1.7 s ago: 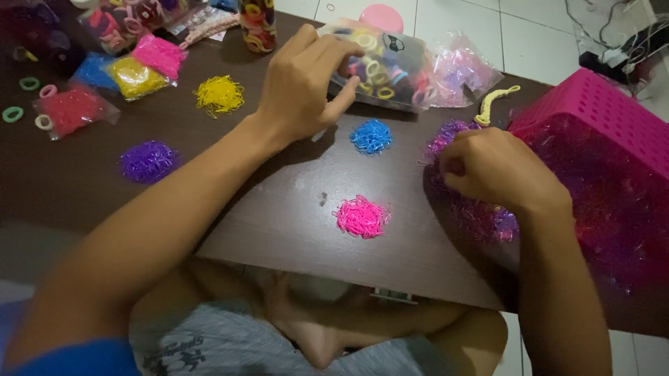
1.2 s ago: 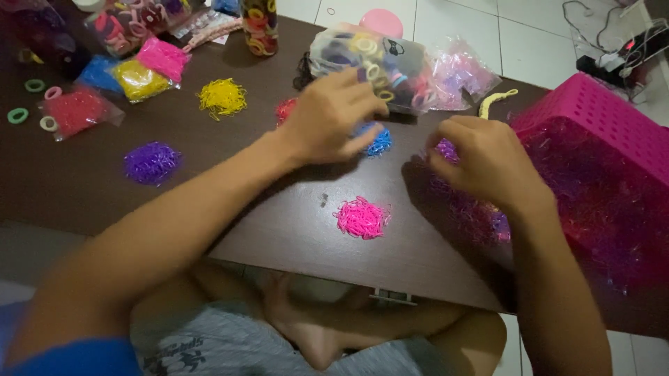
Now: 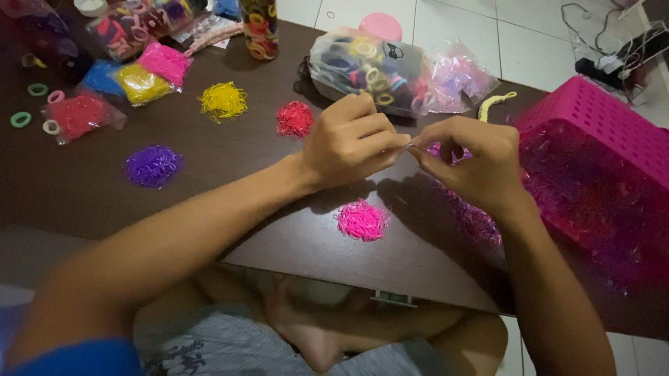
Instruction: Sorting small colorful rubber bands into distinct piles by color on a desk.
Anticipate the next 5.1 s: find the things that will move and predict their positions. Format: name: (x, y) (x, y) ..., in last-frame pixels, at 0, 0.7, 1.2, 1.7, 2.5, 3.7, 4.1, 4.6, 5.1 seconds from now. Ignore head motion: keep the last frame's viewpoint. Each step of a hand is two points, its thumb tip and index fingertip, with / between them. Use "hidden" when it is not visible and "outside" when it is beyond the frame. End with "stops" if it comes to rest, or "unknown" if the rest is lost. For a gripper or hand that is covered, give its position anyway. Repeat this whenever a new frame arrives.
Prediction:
small blue rubber band: (410, 145) (397, 129) hidden hidden hidden hidden hidden hidden hidden
left hand: (404, 131)/(397, 143) (393, 123)/(386, 129) (375, 121)/(366, 125) (375, 122)/(364, 128) (376, 119)/(362, 128) (361, 128)/(359, 124) stops
right hand: (416, 143)/(420, 143) (426, 135)/(425, 138) (424, 148)/(431, 153) (425, 157)/(432, 158) (422, 165)/(426, 160) (433, 152)/(427, 153) (429, 157)/(423, 154) (433, 149)/(432, 153) (422, 169)/(425, 163)

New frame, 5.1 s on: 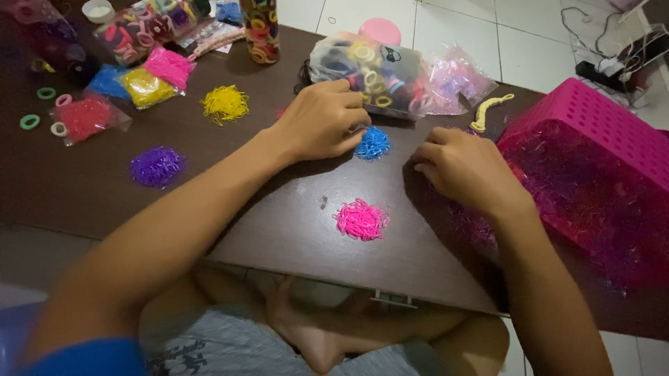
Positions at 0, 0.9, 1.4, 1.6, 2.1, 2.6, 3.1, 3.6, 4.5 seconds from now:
small purple rubber band: hidden hidden hidden hidden (425, 142) (421, 128) (403, 140) (150, 142) (152, 157)
left hand: (363, 128)/(354, 125) (386, 186)/(381, 160) (391, 195)/(379, 162) (390, 181)/(377, 157) (390, 177)/(380, 157) (411, 155)/(396, 137) (396, 132)/(386, 139) (141, 136)/(144, 143) (143, 152)/(141, 151)
right hand: (421, 169)/(424, 164) (430, 142)/(437, 145) (430, 150)/(434, 145) (424, 157)/(432, 150) (429, 143)/(434, 140) (423, 129)/(422, 133) (409, 138)/(408, 139) (401, 134)/(405, 134) (401, 134)/(406, 134)

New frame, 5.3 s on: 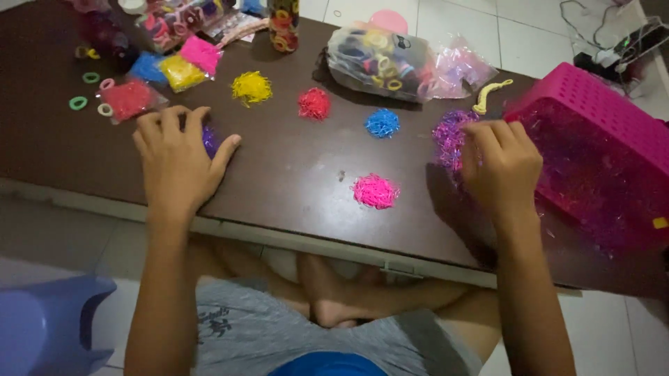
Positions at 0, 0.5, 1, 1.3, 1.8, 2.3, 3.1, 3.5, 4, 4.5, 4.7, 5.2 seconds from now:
small yellow rubber band: hidden hidden hidden hidden (436, 136) (402, 132) (253, 77) hidden hidden hidden hidden hidden
left hand: (237, 138)/(206, 115) (417, 147)/(411, 133) (411, 139)/(406, 133) (409, 142)/(406, 136) (405, 141)/(408, 131) (402, 128)/(398, 127) (240, 73)/(246, 66) (247, 71)/(228, 56) (358, 56)/(347, 64) (389, 153)/(376, 149) (388, 153)/(377, 149) (393, 134)/(390, 127)
right hand: (473, 133)/(466, 133) (468, 130)/(457, 119) (453, 151)/(450, 144) (451, 150)/(443, 141) (446, 143)/(441, 131) (409, 136)/(407, 132) (417, 140)/(418, 127) (455, 121)/(450, 110) (447, 137)/(443, 124) (439, 134)/(448, 123) (445, 128)/(445, 118) (418, 138)/(416, 133)

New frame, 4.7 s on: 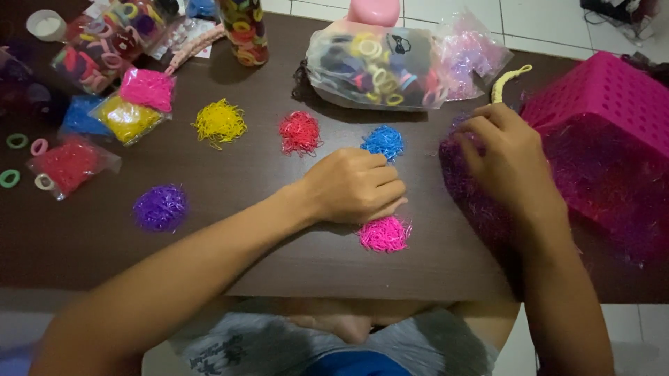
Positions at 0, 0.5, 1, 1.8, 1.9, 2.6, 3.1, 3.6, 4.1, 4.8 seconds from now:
small red rubber band: hidden (426, 163) (407, 174) (308, 108) hidden hidden hidden hidden hidden hidden
left hand: (401, 193)/(387, 191) (407, 179)/(401, 166) (404, 176)/(392, 170) (304, 92)/(296, 92) (291, 99)/(286, 97) (319, 97)/(308, 89) (395, 178)/(398, 170) (390, 169)/(389, 164) (390, 169)/(391, 164) (390, 163)/(386, 160)
right hand: (464, 138)/(464, 128) (434, 165)/(432, 159) (416, 169)/(419, 167) (418, 170)/(415, 156) (417, 171)/(416, 157) (482, 131)/(472, 122) (473, 167)/(462, 156) (475, 180)/(472, 165) (472, 175)/(472, 166) (458, 166)/(449, 150)

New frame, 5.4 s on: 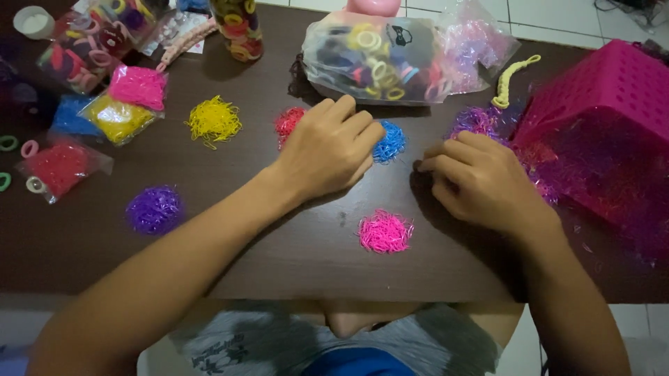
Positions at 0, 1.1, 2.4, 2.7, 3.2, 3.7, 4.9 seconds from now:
small blue rubber band: (416, 168) (375, 171) hidden hidden hidden hidden hidden
small pink rubber band: hidden hidden hidden hidden (433, 147) (405, 188) hidden
left hand: (371, 142)/(368, 135) (321, 67)/(321, 63) (347, 89)/(349, 75) (342, 82)/(345, 66) (342, 88)/(345, 73) (347, 92)/(352, 77) (405, 261)/(403, 226)
right hand: (441, 175)/(430, 168) (389, 203)/(376, 173) (461, 177)/(460, 162) (462, 168)/(461, 157) (447, 149)/(446, 134) (416, 193)/(409, 186) (468, 184)/(459, 169)

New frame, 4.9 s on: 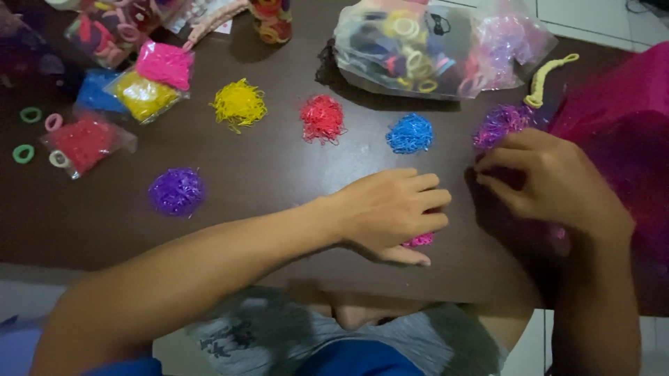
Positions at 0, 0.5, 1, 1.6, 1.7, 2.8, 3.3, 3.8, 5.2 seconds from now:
small purple rubber band: hidden hidden (441, 178) (195, 141) (161, 172) hidden hidden hidden hidden
left hand: (427, 257)/(429, 222) (440, 229)/(443, 186) (433, 176)/(436, 159) (186, 144)/(184, 146) (153, 176)/(149, 169) (356, 218)/(362, 211) (452, 197)/(438, 196) (451, 193)/(433, 197) (439, 194)/(453, 171)
right hand: (495, 183)/(486, 167) (481, 184)/(479, 172) (451, 171)/(455, 171) (467, 138)/(472, 139) (466, 141)/(473, 141) (499, 149)/(486, 137) (523, 138)/(519, 124) (578, 185)/(587, 159) (513, 184)/(519, 186)

